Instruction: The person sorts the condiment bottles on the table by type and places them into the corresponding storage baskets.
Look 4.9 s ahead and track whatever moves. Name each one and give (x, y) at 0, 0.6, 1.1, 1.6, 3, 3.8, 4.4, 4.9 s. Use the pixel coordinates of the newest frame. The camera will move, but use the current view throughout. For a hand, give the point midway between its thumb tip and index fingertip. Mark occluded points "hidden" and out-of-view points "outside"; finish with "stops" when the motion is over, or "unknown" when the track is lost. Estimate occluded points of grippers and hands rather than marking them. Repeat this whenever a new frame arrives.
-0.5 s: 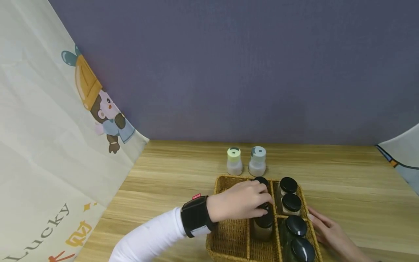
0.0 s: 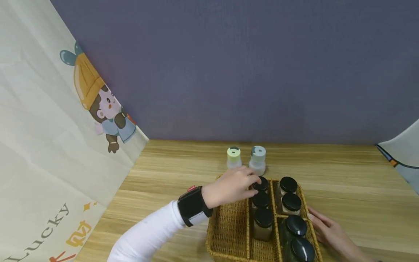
white shaker bottle with yellow-green cap: (234, 159) (234, 159) (234, 159) (231, 170) (231, 168) (223, 179) (222, 178) (222, 170)
left hand: (261, 190) (250, 173) (244, 161) (242, 163) (241, 160) (238, 166) (239, 164) (239, 159)
right hand: (313, 213) (313, 213) (312, 213) (312, 223) (312, 224) (308, 240) (308, 240) (309, 231)

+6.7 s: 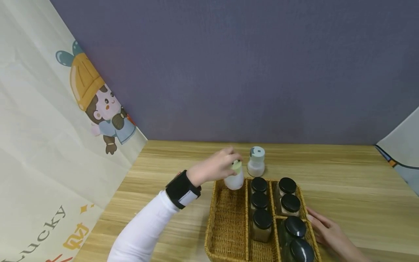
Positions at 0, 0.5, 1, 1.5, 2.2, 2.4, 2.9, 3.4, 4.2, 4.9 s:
white shaker bottle with yellow-green cap: (235, 175) (233, 180) (233, 186) (233, 190) (234, 195) (234, 195) (234, 195) (234, 195) (234, 189) (234, 189)
left hand: (242, 168) (241, 173) (239, 179) (239, 186) (241, 191) (241, 190) (240, 191) (240, 192) (248, 176) (257, 161)

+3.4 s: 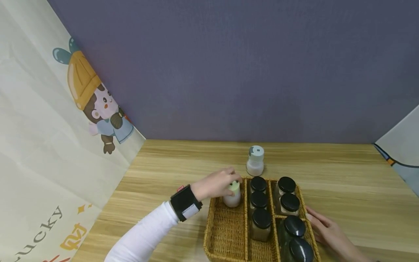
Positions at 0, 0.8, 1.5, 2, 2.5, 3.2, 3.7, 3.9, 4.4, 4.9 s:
white shaker bottle with light blue cap: (255, 161) (255, 161) (255, 161) (255, 161) (257, 152) (257, 151) (256, 152) (255, 153) (255, 153) (255, 160)
left hand: (240, 191) (248, 175) (257, 160) (259, 150) (263, 142) (267, 143) (265, 147) (264, 147) (265, 148) (265, 155)
right hand: (311, 213) (310, 212) (314, 212) (312, 204) (310, 195) (311, 191) (310, 189) (310, 190) (310, 196) (312, 208)

